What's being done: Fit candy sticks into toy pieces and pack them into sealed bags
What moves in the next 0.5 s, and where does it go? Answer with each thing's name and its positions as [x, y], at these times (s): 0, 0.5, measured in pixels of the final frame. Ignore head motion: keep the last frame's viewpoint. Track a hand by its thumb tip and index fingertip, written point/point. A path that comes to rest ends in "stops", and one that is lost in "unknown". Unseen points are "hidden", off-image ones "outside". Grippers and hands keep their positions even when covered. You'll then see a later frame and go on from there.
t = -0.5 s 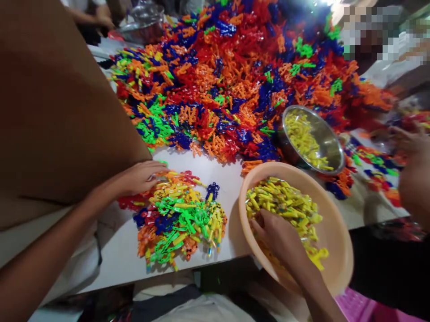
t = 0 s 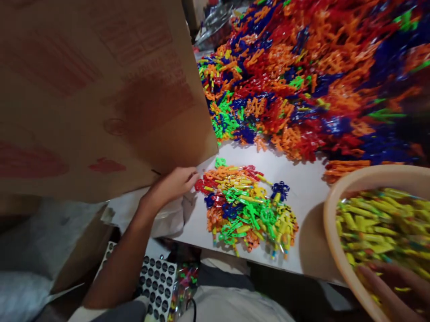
left hand: [198, 175]/[198, 182] [168, 232]/[167, 210]

